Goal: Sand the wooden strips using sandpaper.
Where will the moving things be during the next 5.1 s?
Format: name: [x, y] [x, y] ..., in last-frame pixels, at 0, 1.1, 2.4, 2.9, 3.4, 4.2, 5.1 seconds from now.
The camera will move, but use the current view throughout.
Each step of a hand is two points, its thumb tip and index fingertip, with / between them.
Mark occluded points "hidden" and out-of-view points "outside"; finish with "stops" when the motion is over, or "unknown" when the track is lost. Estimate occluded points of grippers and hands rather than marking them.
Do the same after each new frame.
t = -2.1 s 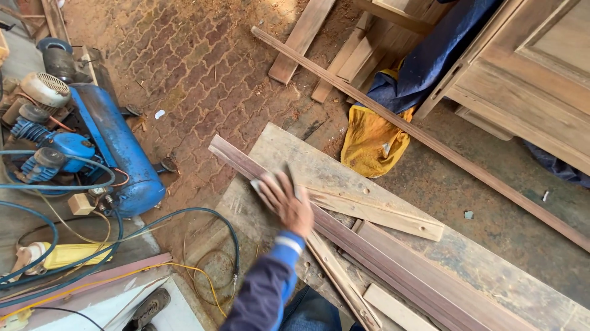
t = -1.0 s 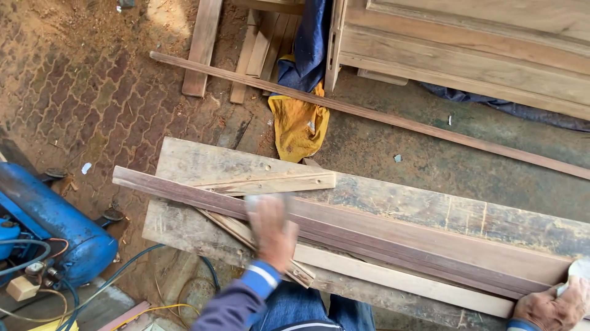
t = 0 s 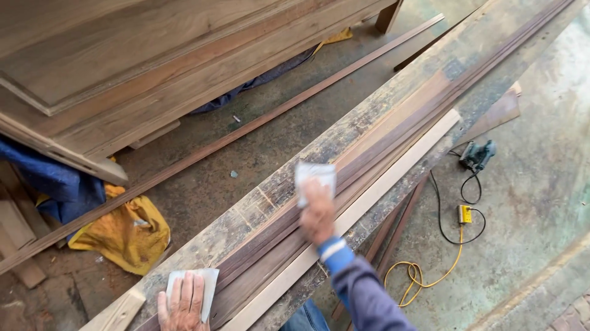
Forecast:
pale gray sandpaper sheet: [195, 289] [194, 293] [201, 293] outside outside outside [290, 247]
blue-gray sandpaper sheet: [315, 181] [324, 201] [301, 211] [204, 289] [199, 297] [356, 172] [399, 130]
long dark wooden strip: [346, 188] [342, 187] [263, 247] [244, 267] [247, 266] [298, 223] [336, 196]
left hand: [202, 302]/[195, 278] [205, 306]/[196, 282] [207, 313]/[202, 280] outside/[143, 322] outside/[143, 323] outside/[145, 323] [283, 256]/[297, 229]
right hand: [308, 204]/[302, 183] [320, 216]/[315, 205] [303, 231]/[289, 222] [216, 310]/[201, 302] [206, 310]/[192, 306] [355, 185]/[343, 177] [390, 149]/[386, 134]

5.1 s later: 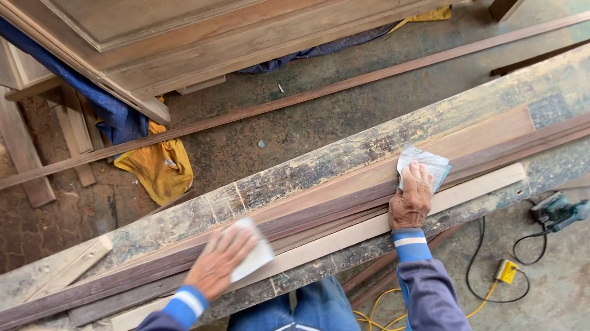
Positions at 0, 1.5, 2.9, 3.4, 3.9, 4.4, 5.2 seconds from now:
pale gray sandpaper sheet: [249, 250] [143, 270] [198, 257] [239, 255] [329, 227] [265, 246] [344, 222]
blue-gray sandpaper sheet: [424, 167] [418, 163] [429, 152] [423, 149] [420, 161] [420, 163] [426, 166]
long dark wooden strip: [318, 216] [234, 234] [253, 221] [244, 220] [252, 226] [307, 215] [363, 199]
left hand: [239, 256]/[264, 234] [183, 261]/[145, 262] [201, 265]/[194, 252] [237, 259]/[230, 254] [320, 231]/[315, 216] [263, 254]/[269, 231] [334, 224]/[350, 205]
right hand: [404, 185]/[404, 167] [408, 182]/[405, 171] [419, 172]/[417, 162] [421, 170]/[417, 162] [407, 174]/[405, 164] [406, 180]/[404, 166] [406, 184]/[407, 165]

